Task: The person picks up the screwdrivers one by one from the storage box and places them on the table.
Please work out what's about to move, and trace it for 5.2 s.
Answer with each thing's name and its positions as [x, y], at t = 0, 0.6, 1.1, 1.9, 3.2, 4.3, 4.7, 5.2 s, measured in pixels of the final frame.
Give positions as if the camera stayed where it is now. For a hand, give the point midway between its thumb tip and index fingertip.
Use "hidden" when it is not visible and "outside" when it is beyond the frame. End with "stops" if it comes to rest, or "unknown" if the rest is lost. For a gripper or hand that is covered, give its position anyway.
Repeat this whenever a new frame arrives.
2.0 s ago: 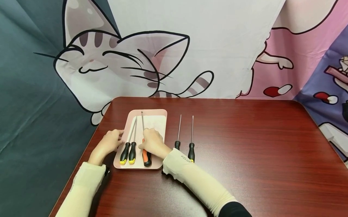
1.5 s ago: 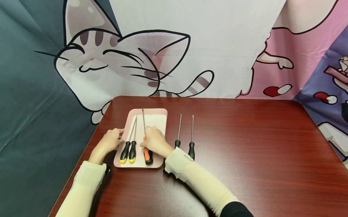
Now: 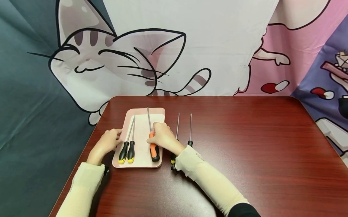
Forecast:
orange and black screwdriver: [152, 136] [158, 134] [165, 132] [174, 132] [192, 133] [204, 136] [207, 137] [208, 139]
right hand: [150, 138] [157, 136] [163, 134] [174, 134] [192, 135] [204, 138] [207, 139] [208, 141]

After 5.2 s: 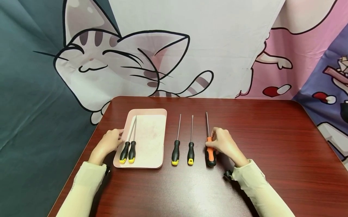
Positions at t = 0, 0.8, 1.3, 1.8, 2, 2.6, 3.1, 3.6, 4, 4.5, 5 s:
right hand: [209, 142] [210, 144] [210, 144] [209, 144] [209, 143] [207, 135] [196, 132] [185, 129] [173, 130] [158, 134] [149, 137]

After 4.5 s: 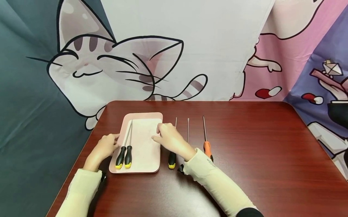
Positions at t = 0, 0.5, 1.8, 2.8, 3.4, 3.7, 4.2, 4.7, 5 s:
right hand: [154, 137] [145, 140] [131, 146] [124, 151] [123, 153] [124, 152] [127, 150] stops

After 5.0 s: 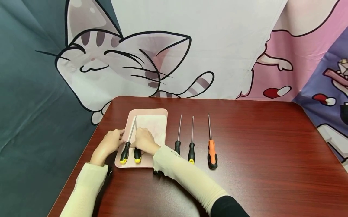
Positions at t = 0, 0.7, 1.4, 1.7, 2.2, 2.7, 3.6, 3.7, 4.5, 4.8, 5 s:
black and yellow screwdriver: [137, 142] [139, 140] [143, 137] [144, 135] [146, 132] [152, 129] [166, 125] [167, 124] [176, 125] [179, 126] [182, 126]
right hand: [132, 144] [135, 144] [139, 139] [140, 138] [144, 134] [149, 131] [163, 127] [164, 126] [174, 127] [177, 128] [180, 129]

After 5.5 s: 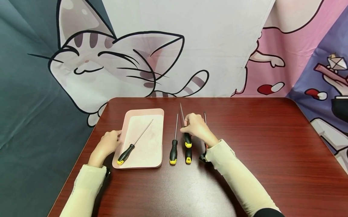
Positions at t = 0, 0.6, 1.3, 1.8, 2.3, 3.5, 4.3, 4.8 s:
black and yellow screwdriver: [185, 127] [199, 130] [219, 132] [228, 135] [228, 138] [226, 140] stops
right hand: [184, 130] [198, 131] [219, 133] [228, 136] [228, 140] [226, 142] [226, 141] [223, 137]

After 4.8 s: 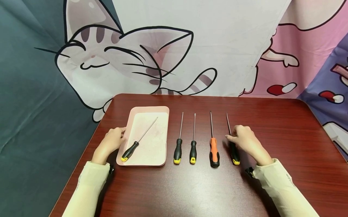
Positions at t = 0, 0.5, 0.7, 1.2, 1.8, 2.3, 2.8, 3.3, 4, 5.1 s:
right hand: [230, 138] [223, 133] [219, 131] [204, 127] [186, 124] [169, 125] [155, 127] [142, 128] [137, 133] [133, 148]

